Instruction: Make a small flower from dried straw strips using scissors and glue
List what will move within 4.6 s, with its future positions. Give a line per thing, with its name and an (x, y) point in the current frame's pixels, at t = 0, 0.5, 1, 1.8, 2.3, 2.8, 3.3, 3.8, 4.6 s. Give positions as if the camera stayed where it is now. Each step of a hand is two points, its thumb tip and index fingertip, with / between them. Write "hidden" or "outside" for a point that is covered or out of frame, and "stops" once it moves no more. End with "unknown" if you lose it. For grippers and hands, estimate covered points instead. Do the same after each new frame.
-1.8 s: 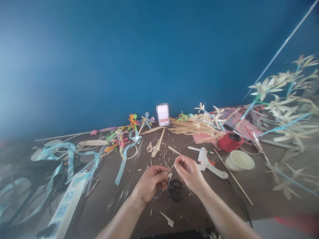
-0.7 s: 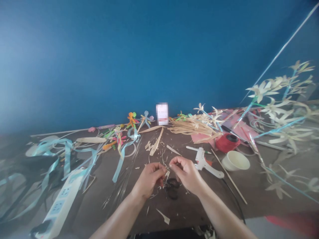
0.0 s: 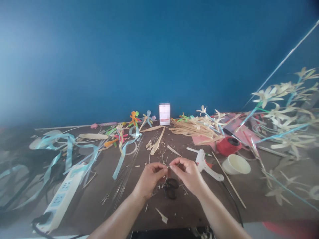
thin flower stem with straw bud: (168, 167) (167, 169) (167, 170) (167, 173) (163, 163) (163, 163) (162, 163) (162, 158) (167, 162)
left hand: (168, 169)/(169, 170) (168, 167)/(169, 168) (169, 169)/(169, 172) (168, 175)/(170, 182) (164, 164)/(166, 169) (164, 166)/(165, 168) (165, 165)/(165, 168) (163, 161)/(165, 164) (170, 164)/(170, 168)
right hand: (172, 165)/(171, 168) (172, 169)/(171, 173) (171, 170)/(172, 172) (170, 172)/(172, 176) (167, 161)/(165, 158) (165, 161)/(166, 165) (164, 162)/(164, 165) (164, 155)/(168, 159) (167, 156)/(172, 163)

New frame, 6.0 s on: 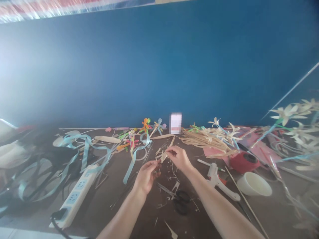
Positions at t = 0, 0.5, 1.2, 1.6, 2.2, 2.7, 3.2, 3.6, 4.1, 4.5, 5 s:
thin flower stem with straw bud: (158, 163) (171, 168) (173, 169) (175, 175) (173, 170) (175, 171) (175, 173) (176, 172) stops
small straw petal piece: (165, 155) (175, 163) (182, 168) (179, 175) (179, 167) (178, 165) stops
left hand: (158, 163)/(157, 163) (170, 168)/(169, 168) (173, 173)/(174, 173) (176, 176)/(174, 175) (172, 171)/(171, 169) (174, 171)/(174, 170) (177, 175)/(176, 173) (177, 174)/(176, 173) (176, 172)/(176, 173) (176, 172)/(176, 175) (177, 173)/(174, 168)
right hand: (169, 153)/(166, 152) (181, 161)/(179, 157) (182, 173)/(184, 175) (182, 177)/(182, 178) (179, 169)/(179, 171) (179, 167)/(180, 171) (177, 168)/(178, 172) (178, 167)/(177, 172) (178, 166)/(176, 172) (177, 169)/(176, 173) (178, 169)/(177, 172)

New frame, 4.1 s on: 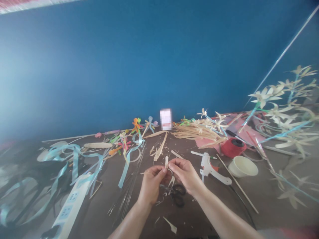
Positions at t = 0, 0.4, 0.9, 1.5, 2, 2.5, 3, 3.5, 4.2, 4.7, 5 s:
black-handled scissors: (175, 193) (175, 193) (175, 193) (175, 193) (173, 193) (180, 184) (175, 185) (174, 184) (176, 183) stops
thin flower stem with straw bud: (166, 167) (166, 167) (168, 167) (166, 167) (160, 169) (157, 178) (166, 173) (168, 174) (169, 174) (170, 175) (171, 176)
small straw petal piece: (166, 161) (166, 162) (168, 161) (165, 162) (159, 164) (158, 172) (165, 167) (167, 168) (168, 168) (169, 169) (170, 171)
left hand: (167, 169)/(168, 170) (168, 169)/(169, 172) (169, 170)/(166, 165) (166, 169)/(165, 168) (160, 172)/(159, 171) (159, 180)/(155, 180) (167, 175)/(165, 175) (169, 177)/(166, 176) (170, 177)/(168, 177) stops
right hand: (169, 163)/(168, 169) (168, 166)/(168, 170) (169, 166)/(169, 169) (176, 164)/(175, 160) (181, 199)/(179, 191) (181, 189)/(182, 189) (180, 197)/(175, 196) (177, 194)/(176, 192) (180, 194)/(177, 193) (179, 194)/(178, 193) (182, 194)/(178, 194)

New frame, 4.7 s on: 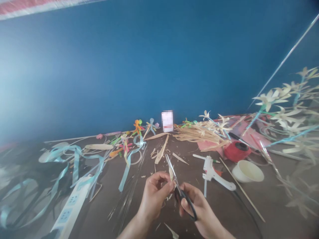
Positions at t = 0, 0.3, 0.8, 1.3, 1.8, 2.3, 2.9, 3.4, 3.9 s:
black-handled scissors: (179, 189) (180, 190) (182, 190) (182, 190) (186, 189) (185, 190) (206, 192) (209, 197) (212, 200)
thin flower stem with straw bud: (172, 179) (173, 181) (173, 181) (173, 182) (173, 184) (174, 185) (162, 192) (166, 197) (166, 201)
small straw petal piece: (171, 173) (172, 175) (172, 176) (173, 176) (173, 178) (174, 179) (167, 189) (171, 195) (171, 199)
left hand: (173, 183)/(171, 182) (174, 184)/(172, 182) (174, 186)/(172, 183) (175, 186)/(172, 183) (175, 190)/(173, 184) (176, 191)/(173, 184) (162, 202)/(169, 196) (165, 205)/(172, 200) (164, 210)/(174, 205)
right hand: (182, 200)/(181, 199) (185, 201)/(180, 200) (188, 201)/(180, 200) (186, 201)/(182, 198) (194, 199)/(187, 199) (192, 201)/(186, 199) (211, 208)/(210, 193) (217, 211)/(214, 198) (220, 215)/(217, 199)

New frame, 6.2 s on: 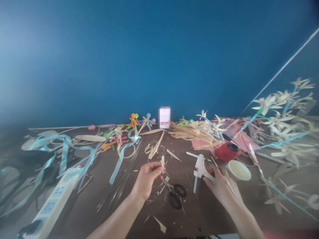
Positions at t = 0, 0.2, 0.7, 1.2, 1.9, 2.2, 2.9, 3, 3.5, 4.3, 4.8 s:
white hot glue gun: (202, 169) (200, 168) (213, 169) (188, 185) (187, 188) (184, 192) (182, 195) (182, 195) (184, 196) (196, 168) (198, 170)
left hand: (163, 168)/(164, 167) (164, 169)/(165, 168) (164, 167)/(165, 167) (165, 169)/(167, 168) (165, 170)/(166, 170) (166, 170)/(167, 170) (165, 170)/(166, 171) (165, 170)/(165, 171) (165, 171)/(166, 171) (167, 170)/(167, 168) (171, 171)/(170, 170)
right hand: (208, 176)/(209, 166) (206, 175)/(205, 167) (215, 177)/(206, 168) (190, 191)/(182, 193) (187, 198)/(185, 194) (182, 199)/(186, 196) (181, 202)/(187, 197) (182, 202)/(187, 198) (183, 202)/(187, 196) (201, 175)/(200, 167) (180, 173)/(179, 170)

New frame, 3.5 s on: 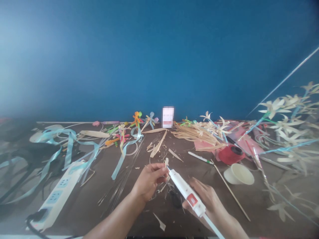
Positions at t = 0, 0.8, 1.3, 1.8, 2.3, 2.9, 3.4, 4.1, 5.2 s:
white hot glue gun: (188, 194) (198, 168) stops
thin flower stem with straw bud: (166, 165) (168, 165) (171, 166) (171, 167) (171, 167) (168, 165) (166, 164) (166, 171) (160, 172)
small straw petal piece: (166, 161) (168, 161) (171, 162) (172, 163) (172, 163) (167, 161) (165, 161) (166, 169) (159, 169)
left hand: (168, 169)/(168, 169) (169, 168)/(169, 167) (174, 169)/(173, 168) (173, 171)/(174, 170) (173, 172)/(173, 172) (170, 169)/(169, 169) (167, 169)/(166, 169) (167, 175)/(170, 175) (162, 177)/(164, 177)
right hand: (184, 201)/(189, 195) (203, 176)/(202, 168) (183, 172)/(181, 169) (172, 164)/(173, 166) (172, 164)/(173, 168) (175, 165)/(174, 166) (169, 171)/(170, 174) (172, 171)/(169, 171) (173, 168)/(175, 176)

